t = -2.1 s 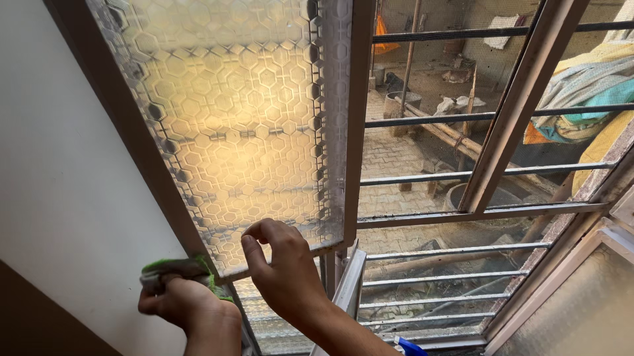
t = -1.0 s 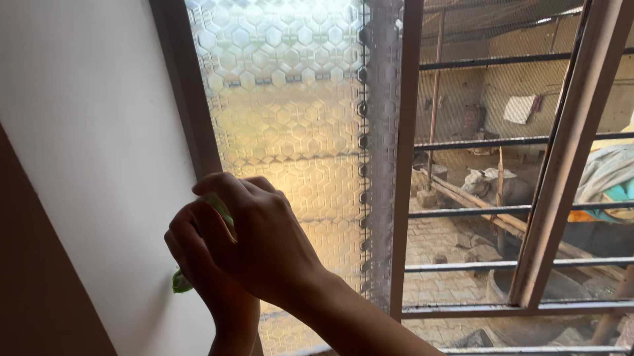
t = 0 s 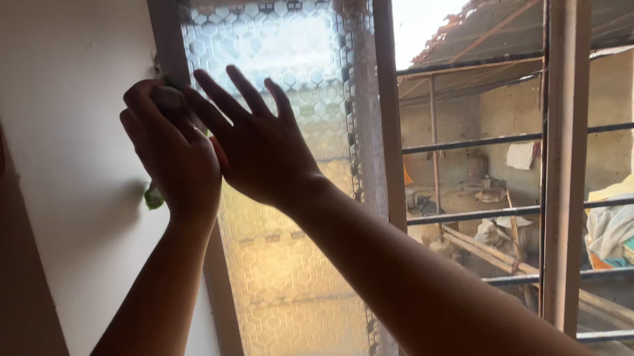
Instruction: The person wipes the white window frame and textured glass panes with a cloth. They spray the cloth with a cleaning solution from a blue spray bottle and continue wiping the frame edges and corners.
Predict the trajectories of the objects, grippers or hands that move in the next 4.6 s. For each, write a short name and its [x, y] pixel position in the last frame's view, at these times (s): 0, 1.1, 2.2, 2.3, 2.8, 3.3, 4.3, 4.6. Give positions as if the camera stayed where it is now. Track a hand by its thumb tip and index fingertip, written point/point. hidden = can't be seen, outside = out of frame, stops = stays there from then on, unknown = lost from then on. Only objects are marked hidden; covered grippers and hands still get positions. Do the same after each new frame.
grey cloth with green edging: [170, 109] [190, 149] outside outside outside outside outside outside
white-framed window sash with hexagon-textured glass: [292, 218] [292, 218] [292, 218] [292, 218] [292, 218] [298, 145] [299, 153] [300, 151]
left hand: [174, 111]/[163, 90] [192, 147]/[182, 130] outside outside outside outside outside outside
right hand: [206, 144]/[189, 91] [250, 147]/[200, 99] [240, 148]/[191, 94] [238, 148]/[191, 95] [223, 65]/[211, 13] outside outside outside

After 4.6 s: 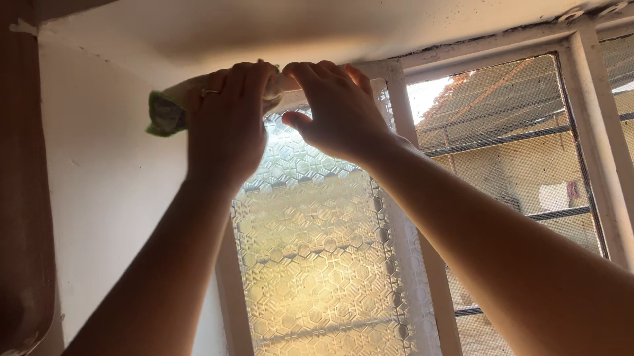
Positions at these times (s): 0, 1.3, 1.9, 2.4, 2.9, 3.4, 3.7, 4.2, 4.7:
grey cloth with green edging: [198, 99] [154, 249] [245, 228] [259, 8] [366, 52] [367, 31] [349, 77] [358, 60] [347, 75]
white-framed window sash with hexagon-textured glass: [319, 265] [286, 334] [329, 278] [346, 179] [383, 153] [382, 144] [387, 147] [397, 146] [393, 139]
left hand: [254, 103]/[262, 72] [150, 231]/[148, 243] [251, 212]/[244, 202] [272, 12]/outside [364, 42]/[364, 31] [368, 32]/[370, 10] [345, 63]/[342, 53] [363, 60]/[358, 54] [344, 69]/[338, 62]
right hand: [287, 119]/[291, 74] [224, 143]/[250, 71] [214, 103]/[202, 27] outside outside [380, 0]/outside [389, 2]/outside [395, 6]/outside [394, 10]/outside

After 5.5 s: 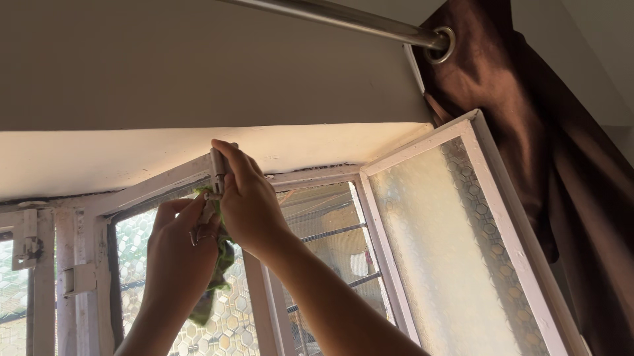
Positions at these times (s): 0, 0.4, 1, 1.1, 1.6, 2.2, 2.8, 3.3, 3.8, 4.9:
grey cloth with green edging: [216, 255] [244, 310] [238, 295] [245, 303] outside outside outside outside outside outside
white-framed window sash with hexagon-textured glass: [206, 331] outside outside outside outside outside outside outside outside outside
left hand: [209, 225]/[210, 205] [237, 296]/[235, 262] [274, 330]/[243, 298] [284, 347]/[256, 317] outside/[271, 330] outside outside outside outside outside
right hand: [232, 175]/[217, 144] [233, 200]/[231, 152] [248, 284]/[254, 230] [251, 292]/[259, 235] [255, 303]/[266, 242] [254, 312]/[268, 249] [248, 307]/[260, 254] [240, 315]/[249, 263] [239, 310]/[240, 283] [230, 311]/[223, 303]

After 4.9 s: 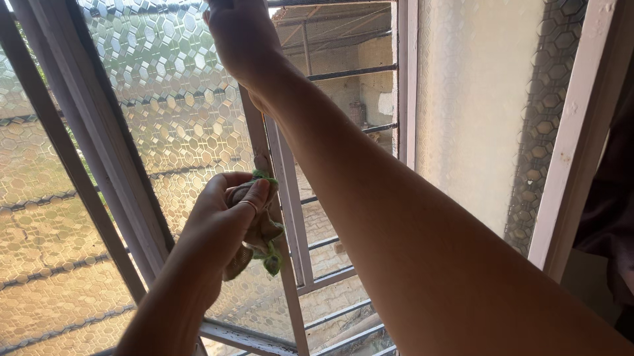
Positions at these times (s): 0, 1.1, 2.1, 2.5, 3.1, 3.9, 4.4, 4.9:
grey cloth with green edging: [254, 223] [277, 242] [238, 173] [239, 159] [228, 141] [185, 148] [175, 103] outside
white-framed window sash with hexagon-textured glass: [193, 136] [198, 155] [202, 146] [191, 151] [218, 134] [215, 135] outside outside
left hand: [264, 180]/[256, 186] [283, 222]/[262, 203] [237, 158]/[217, 133] [231, 163]/[229, 126] [221, 157]/[229, 127] [162, 102]/[156, 59] [175, 71]/[168, 25] outside
right hand: [211, 6]/[207, 1] [246, 105]/[257, 34] [267, 112]/[289, 65] [286, 119]/[298, 92] [323, 119]/[343, 84] [327, 139]/[339, 91] [185, 79]/[190, 59] outside

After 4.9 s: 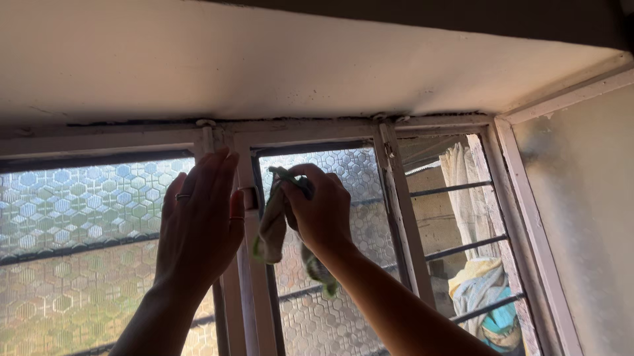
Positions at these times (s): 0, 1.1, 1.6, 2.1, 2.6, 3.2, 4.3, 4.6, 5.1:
grey cloth with green edging: [283, 218] [234, 123] [238, 141] [245, 166] [252, 164] [270, 196] [284, 203] [300, 278] [307, 308]
left hand: [237, 197]/[228, 157] [239, 183]/[223, 140] [246, 189]/[230, 150] [242, 194]/[225, 156] [252, 210]/[244, 173] [255, 219]/[243, 183] [261, 226]/[249, 190] [256, 225]/[248, 190] [254, 230]/[244, 195]
right hand: [289, 184]/[292, 175] [246, 120]/[239, 112] [247, 143]/[241, 130] [253, 190]/[242, 179] [267, 199]/[258, 179] [269, 246]/[267, 229] [273, 250]/[270, 218] [281, 309]/[273, 274] [282, 342]/[280, 326]

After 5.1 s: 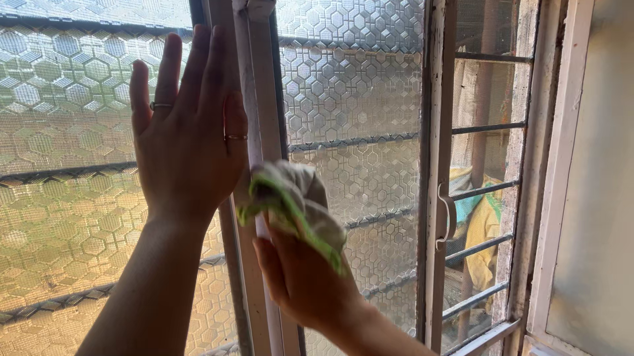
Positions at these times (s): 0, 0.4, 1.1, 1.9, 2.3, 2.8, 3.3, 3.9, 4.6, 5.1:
grey cloth with green edging: [291, 206] [288, 266] [284, 254] [285, 239] [276, 324] [276, 350] outside outside outside outside
left hand: [231, 93]/[216, 31] [242, 174]/[216, 123] [249, 219]/[232, 166] [254, 223]/[232, 176] [244, 230]/[235, 184] [244, 233]/[236, 187] [248, 234]/[235, 188] [265, 318]/[240, 278] [263, 333]/[238, 293] [261, 332]/[239, 293]
right hand: [259, 240]/[256, 222] [255, 278]/[249, 245] [256, 278]/[249, 242] [263, 263]/[259, 238] [268, 343]/[273, 297] outside/[274, 316] outside/[281, 345] outside outside outside

